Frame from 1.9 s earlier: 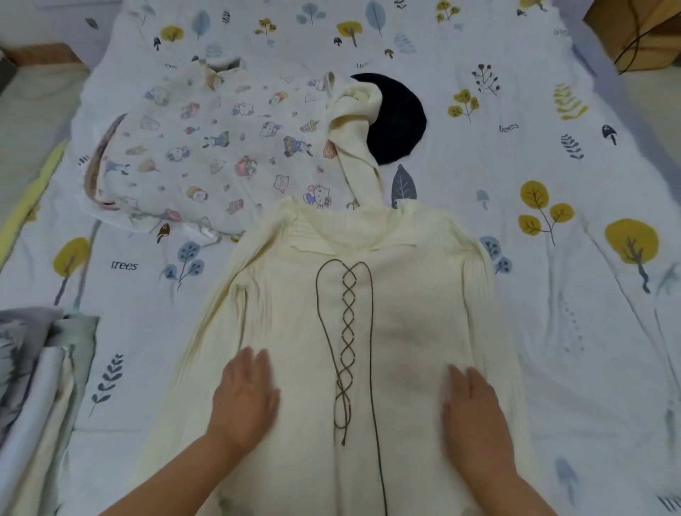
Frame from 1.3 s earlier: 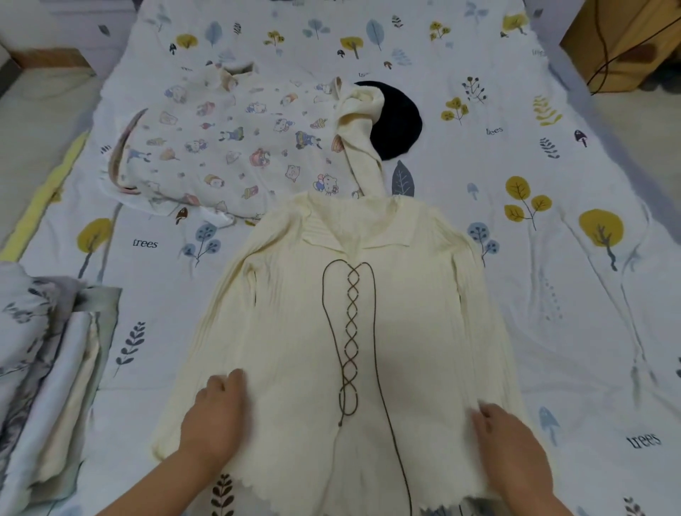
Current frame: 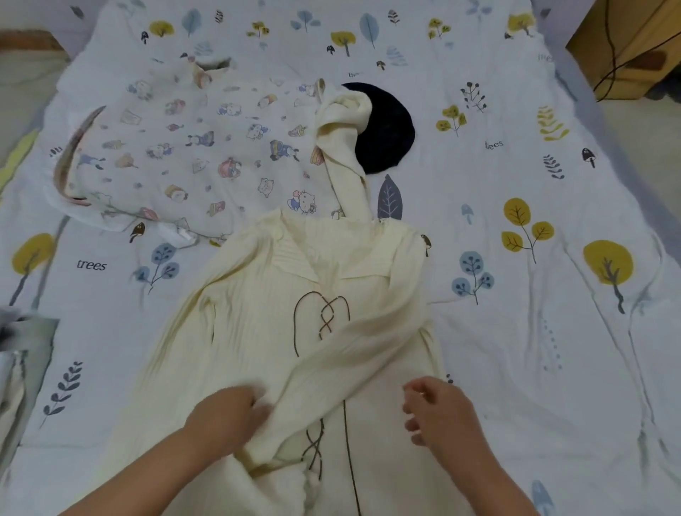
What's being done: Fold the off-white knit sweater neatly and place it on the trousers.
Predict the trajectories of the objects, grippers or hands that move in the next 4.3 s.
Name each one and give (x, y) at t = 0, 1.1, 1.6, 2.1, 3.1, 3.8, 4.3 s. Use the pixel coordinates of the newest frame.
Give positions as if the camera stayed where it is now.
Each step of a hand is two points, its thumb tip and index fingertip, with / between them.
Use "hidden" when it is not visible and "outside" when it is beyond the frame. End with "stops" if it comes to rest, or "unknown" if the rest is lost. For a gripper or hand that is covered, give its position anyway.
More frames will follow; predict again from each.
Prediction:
off-white lace-up knit sweater: (303, 383) (316, 374) (314, 383) (311, 385) (328, 383) (337, 377) (338, 376)
left hand: (271, 396)/(261, 398) (382, 303)/(377, 312) (383, 307)/(384, 314) (283, 427)/(280, 401) outside/(171, 514) (145, 470)/(114, 503) (53, 429)/(22, 465)
right hand: (405, 390)/(398, 395) (395, 340)/(399, 341) (400, 343)/(393, 331) (383, 364)/(385, 358) (363, 360)/(395, 322) (264, 426)/(280, 367) (240, 421)/(263, 377)

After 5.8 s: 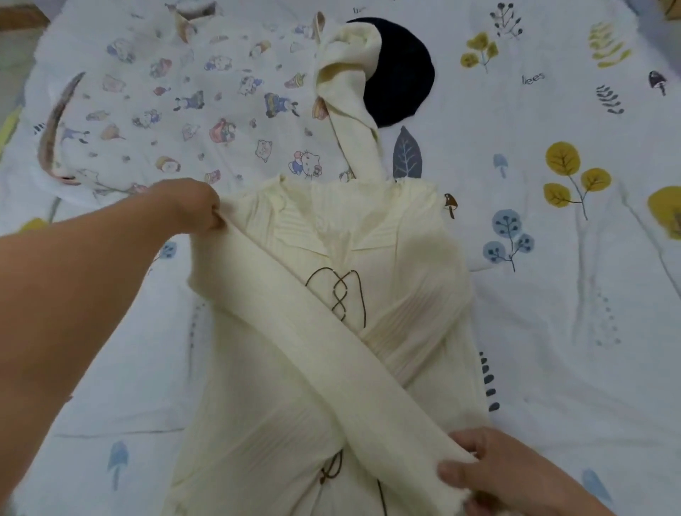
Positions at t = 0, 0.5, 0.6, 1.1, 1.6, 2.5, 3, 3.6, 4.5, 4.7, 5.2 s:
off-white lace-up knit sweater: (335, 367) (342, 357) (340, 359) (343, 360) (344, 365) (339, 385) (339, 389) (332, 367) (343, 264) (356, 315) (353, 358)
left hand: (219, 217)/(205, 221) (236, 205)/(241, 204) (244, 219)/(249, 215) (363, 343)/(367, 298) (325, 366)/(334, 355) (295, 400)/(308, 362) (135, 495)/(218, 431) (179, 347)/(183, 369) (232, 282)/(230, 283) (221, 331)/(223, 327) (208, 301)/(208, 303)
right hand: (425, 472)/(427, 469) (479, 484)/(483, 501) (482, 468)/(471, 466) (417, 402)/(430, 369) (405, 477)/(408, 452) (487, 480)/(448, 420) outside/(451, 469) (512, 370)/(489, 392) (439, 274)/(450, 278) (477, 312)/(481, 320) (482, 292)/(491, 311)

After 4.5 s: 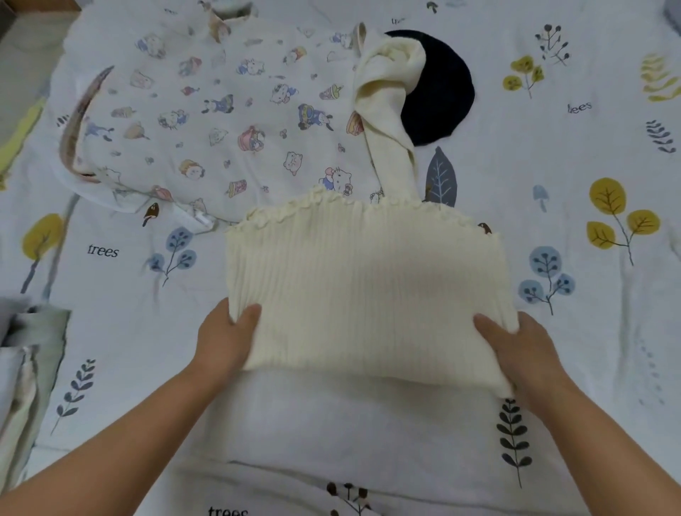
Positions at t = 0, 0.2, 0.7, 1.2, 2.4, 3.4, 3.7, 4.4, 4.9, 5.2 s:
off-white lace-up knit sweater: (370, 293) (382, 353) (374, 400) (377, 391) (379, 397) (266, 397) (263, 395) (275, 393) (242, 440) (103, 479)
left hand: (252, 302)/(248, 301) (238, 356)/(240, 350) (225, 320)/(225, 322) (325, 364)/(320, 328) (401, 464)/(389, 393) (247, 368)/(247, 352) (254, 357)/(221, 304) (254, 366)/(225, 360) (244, 406)/(228, 364) (133, 443)/(108, 383)
right hand: (473, 314)/(483, 317) (516, 361)/(520, 371) (519, 337)/(528, 359) (386, 358)/(406, 315) (494, 433)/(514, 426) (219, 428)/(227, 375) (289, 376)/(312, 328) (327, 394)/(362, 371) (294, 421)/(313, 406) (225, 466)/(262, 434)

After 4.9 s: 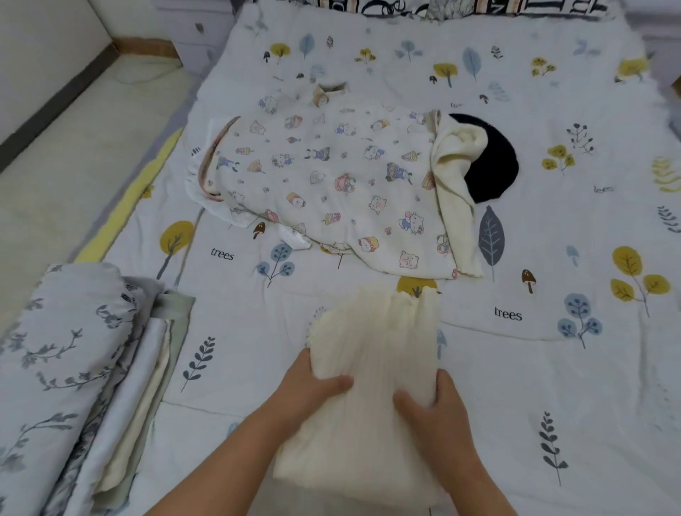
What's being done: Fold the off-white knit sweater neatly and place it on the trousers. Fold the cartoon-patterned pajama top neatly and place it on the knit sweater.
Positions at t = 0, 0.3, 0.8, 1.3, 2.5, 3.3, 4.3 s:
off-white lace-up knit sweater: (370, 394) (356, 369) (137, 362) outside (11, 391) (33, 287) (33, 287)
left hand: (356, 378)/(333, 348) (331, 371)/(299, 335) (1, 405)/(4, 322) outside outside outside (334, 233)/(333, 221)
right hand: (394, 393)/(412, 382) (387, 394)/(419, 372) (155, 418)/(217, 357) outside (19, 386)/(54, 325) (57, 337)/(65, 337) (453, 238)/(443, 226)

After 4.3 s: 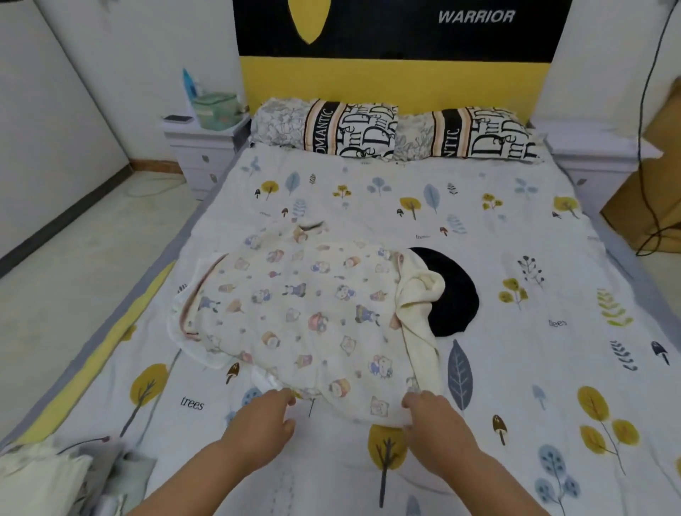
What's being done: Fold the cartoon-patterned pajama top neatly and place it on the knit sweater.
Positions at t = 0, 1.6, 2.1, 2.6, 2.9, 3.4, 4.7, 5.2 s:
cartoon-patterned pajama top: (303, 317) (325, 408) (434, 449) hidden outside hidden hidden outside
left hand: (295, 410)/(297, 391) (277, 294)/(290, 304) outside/(359, 422) unknown
right hand: (408, 415)/(400, 396) (345, 356)/(347, 335) unknown

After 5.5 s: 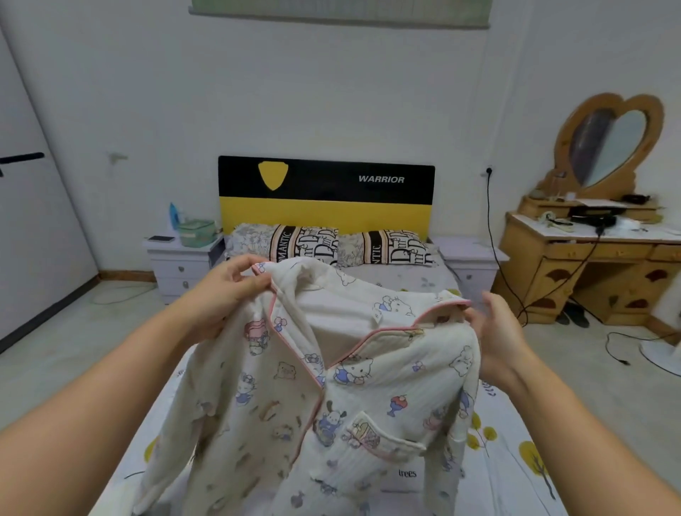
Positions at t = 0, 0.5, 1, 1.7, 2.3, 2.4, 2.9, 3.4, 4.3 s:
cartoon-patterned pajama top: (319, 410) (351, 425) (371, 421) (343, 508) (342, 513) (342, 505) (335, 505) outside outside
left hand: (272, 277)/(280, 272) (287, 325)/(281, 321) (305, 343)/(292, 331) (266, 321)/(261, 325) (293, 430)/(290, 427) (293, 424)/(291, 421) (316, 465)/(314, 437) (301, 490)/(292, 470) outside
right hand: (471, 288)/(431, 305) (454, 326)/(446, 316) (483, 301)/(481, 300) (471, 315)/(469, 304) (396, 423)/(395, 420) (390, 416)/(390, 415) (355, 468)/(362, 443) (397, 495)/(406, 469) outside

